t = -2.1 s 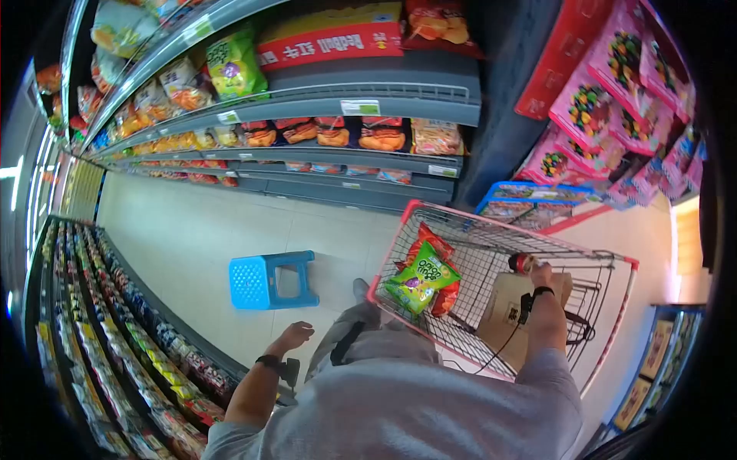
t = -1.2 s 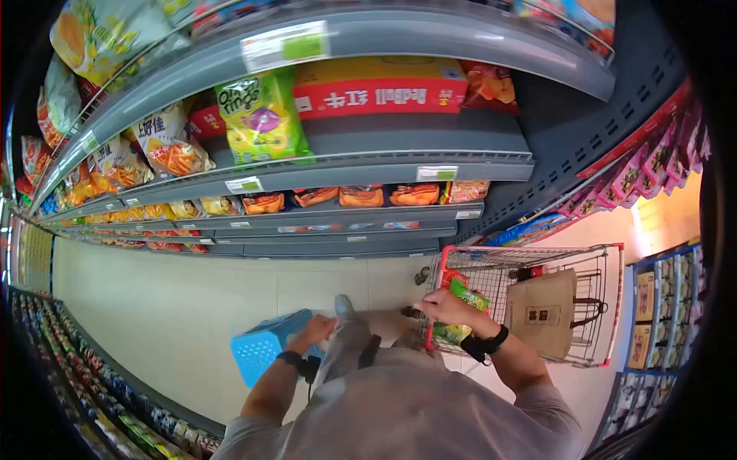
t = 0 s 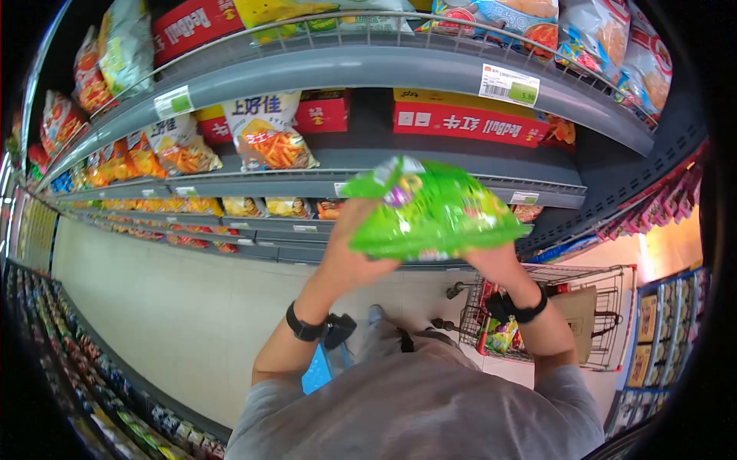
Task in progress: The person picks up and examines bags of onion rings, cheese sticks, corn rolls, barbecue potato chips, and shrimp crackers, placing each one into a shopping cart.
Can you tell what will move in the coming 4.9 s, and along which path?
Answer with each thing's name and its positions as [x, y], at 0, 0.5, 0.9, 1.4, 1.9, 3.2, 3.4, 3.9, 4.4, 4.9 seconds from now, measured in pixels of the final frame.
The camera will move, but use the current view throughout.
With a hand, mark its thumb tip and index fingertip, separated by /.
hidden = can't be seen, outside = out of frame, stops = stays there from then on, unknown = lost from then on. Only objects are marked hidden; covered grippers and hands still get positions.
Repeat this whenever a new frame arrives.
green onion rings bag: [428, 213] [466, 314] [485, 337] [394, 318] [327, 300] [347, 302] [347, 301] [319, 284] [332, 309] [311, 320]
red-trimmed wire shopping cart: [550, 315] [550, 315] [551, 315] [547, 312] [533, 313] [518, 321] stops
left hand: [399, 260]/[383, 201] [466, 328]/[453, 302] [483, 348]/[474, 325] [384, 330]/[375, 304] [317, 310]/[311, 286] [326, 310]/[324, 277] [327, 304]/[323, 273] [329, 317]/[306, 269] [317, 333]/[314, 284] [316, 329]/[304, 280]
right hand: [451, 247]/[462, 206] [508, 317]/[504, 295] [482, 342]/[482, 337] [469, 331]/[472, 327] [447, 333]/[450, 328] [372, 314]/[381, 285] [375, 312]/[382, 286] [343, 343]/[354, 291] [361, 323]/[373, 288] [346, 334]/[360, 285]

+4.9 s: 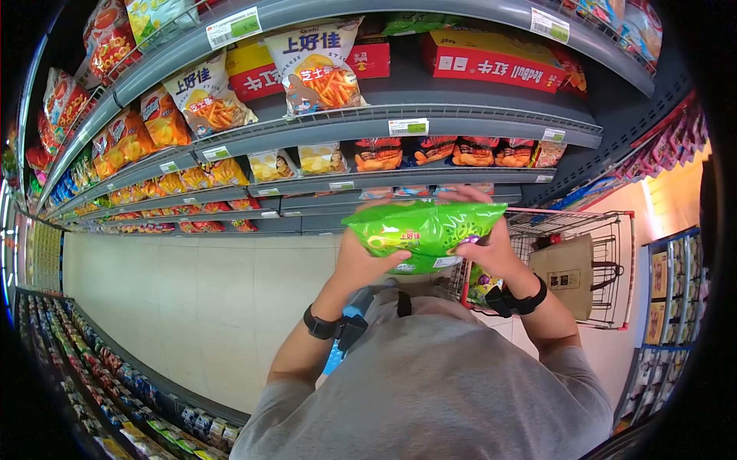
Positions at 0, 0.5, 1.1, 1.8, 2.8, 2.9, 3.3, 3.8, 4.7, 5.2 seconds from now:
green onion rings bag: [421, 233] [413, 240] [422, 226] [462, 239] [507, 268] [507, 268] [492, 261] [497, 266] stops
cream cheese sticks bag: [318, 69] [318, 69] [318, 69] [318, 69] [318, 69] [318, 69] [318, 69] [318, 70] [416, 222] [503, 261]
left hand: [410, 256]/[390, 205] [399, 254]/[383, 211] [402, 221]/[403, 215] [456, 235]/[448, 221] [520, 270]/[512, 268] [521, 268]/[514, 265] [460, 246]/[459, 242] [295, 99]/[276, 80] [398, 234]/[390, 191] [507, 251]/[496, 226]
right hand: [453, 247]/[456, 196] [454, 256]/[438, 202] [456, 221]/[445, 216] [504, 243]/[489, 235] [537, 278]/[530, 274] [534, 276]/[529, 272] [503, 281]/[512, 266] [370, 120]/[377, 85] [436, 232]/[440, 202] [525, 265]/[522, 247]

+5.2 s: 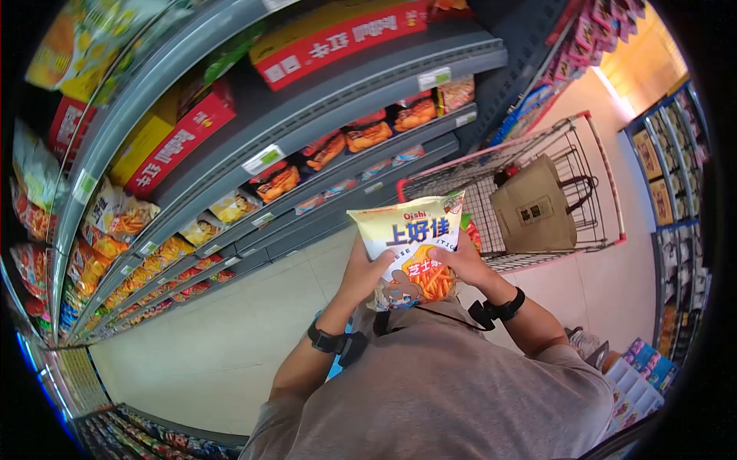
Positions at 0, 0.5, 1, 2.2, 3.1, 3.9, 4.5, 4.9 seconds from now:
cream cheese sticks bag: [411, 251] [465, 240] [471, 242] [449, 231] [457, 227] [443, 224] [441, 223] [453, 205]
left hand: [394, 250]/[379, 224] [459, 242]/[446, 225] [472, 250]/[453, 223] [444, 249]/[424, 219] [441, 222]/[433, 211] [413, 212]/[419, 212] [407, 209]/[411, 210] [422, 206]/[416, 203]
right hand: [429, 253]/[426, 230] [495, 246]/[481, 230] [496, 241]/[483, 228] [495, 228]/[491, 187] [488, 232]/[470, 210] [480, 228]/[459, 222] [482, 237]/[461, 221] [489, 232]/[473, 207]

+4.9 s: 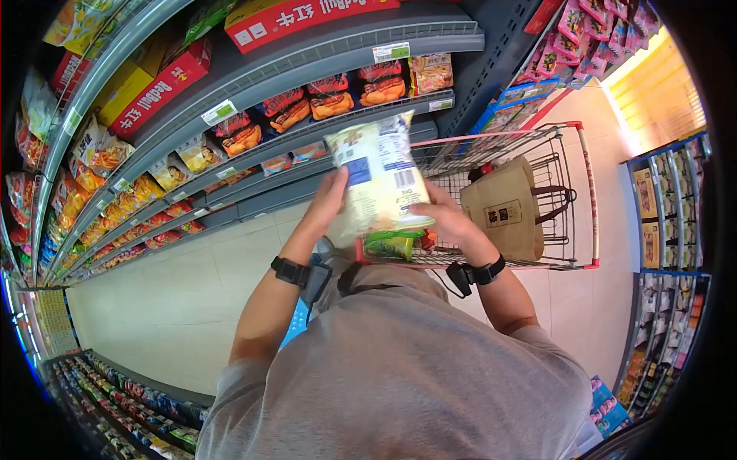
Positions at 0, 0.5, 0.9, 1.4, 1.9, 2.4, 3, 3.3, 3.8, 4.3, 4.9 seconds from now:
cream cheese sticks bag: [378, 175] [399, 164] [407, 217] [397, 204] [408, 166] stops
cream cheese sticks bag: [101, 147] [101, 147] [101, 147] [101, 147] [101, 147] [100, 149] [137, 177] [207, 176] [359, 204] [397, 202] [373, 175]
left hand: [347, 172]/[349, 170] [399, 179]/[392, 165] [396, 204]/[401, 212] [349, 209]/[345, 199] [127, 180]/[124, 177] [89, 163]/[84, 162] [118, 207]/[99, 189] [183, 192]/[178, 163] [334, 207]/[330, 173] [386, 197]/[375, 171] [377, 190]/[365, 165]
right hand: [410, 209]/[401, 182] [412, 224]/[415, 189] [429, 224]/[430, 216] [419, 222]/[424, 205] [246, 174]/[242, 153] [86, 159]/[95, 137] [130, 186]/[127, 164] [191, 188]/[203, 135] [368, 211]/[378, 187] [414, 212]/[416, 195] [410, 221]/[416, 184]

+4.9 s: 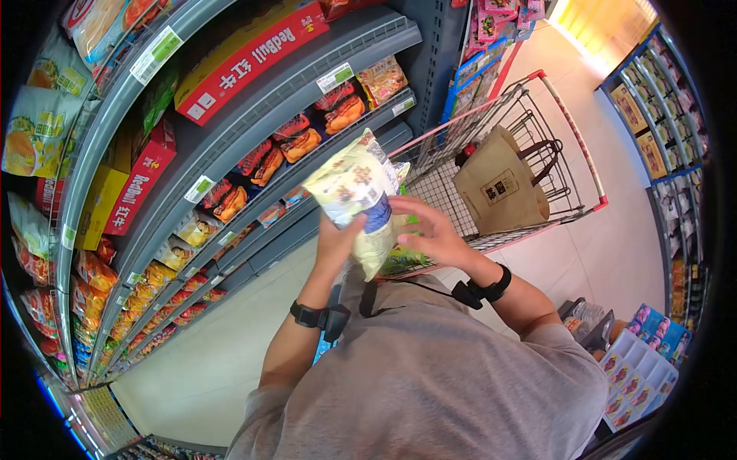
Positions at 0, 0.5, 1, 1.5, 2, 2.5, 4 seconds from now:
cream cheese sticks bag: [358, 201] [389, 215] [396, 221] [385, 211] [397, 208] [402, 213] [420, 232]
left hand: [364, 217]/[346, 196] [383, 246]/[362, 201] [389, 244]/[375, 211] [370, 209]/[359, 192] [383, 214]/[379, 202] [382, 211]/[384, 205] [407, 249]/[399, 211]
right hand: [403, 237]/[397, 200] [412, 216]/[413, 190] [429, 209]/[423, 181] [410, 219]/[406, 192] [421, 202]/[411, 200] [423, 204]/[410, 204] [438, 239]/[435, 229]

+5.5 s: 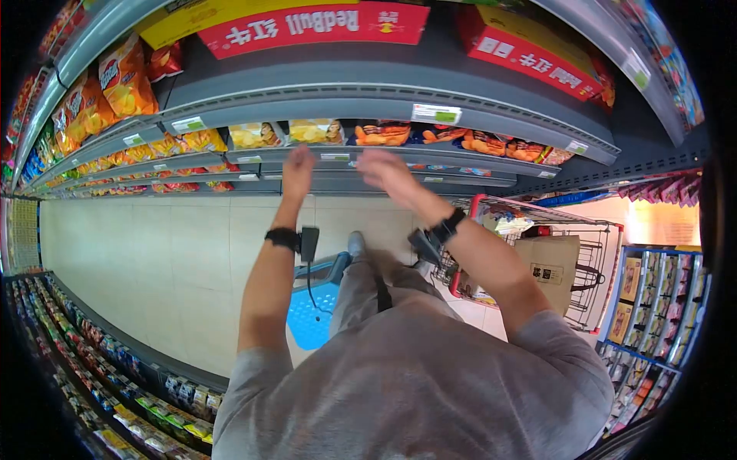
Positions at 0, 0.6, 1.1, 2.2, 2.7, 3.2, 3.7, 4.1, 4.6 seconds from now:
white corn rolls bag: [316, 131] [305, 130] [305, 145] [344, 201] [351, 212] [359, 214] [376, 220] [445, 244] [493, 260]
red-trimmed wire shopping cart: [537, 264] [537, 264] [537, 264] [537, 264] [537, 264] [536, 263] [538, 258] [550, 254] [550, 254]
left hand: [311, 157]/[308, 148] [317, 136]/[310, 121] [278, 175]/[272, 160] [328, 214]/[322, 194] [330, 207]/[331, 193] [340, 206]/[340, 192] [366, 216]/[363, 200] [452, 243]/[444, 222] [502, 254]/[495, 236]
right hand: [366, 161]/[362, 154] [316, 126]/[319, 129] [322, 120]/[321, 123] [351, 210]/[358, 186] [437, 236]/[441, 231] [443, 289]/[453, 283] [459, 272]/[458, 270] [505, 267]/[485, 245] [528, 275]/[517, 256]

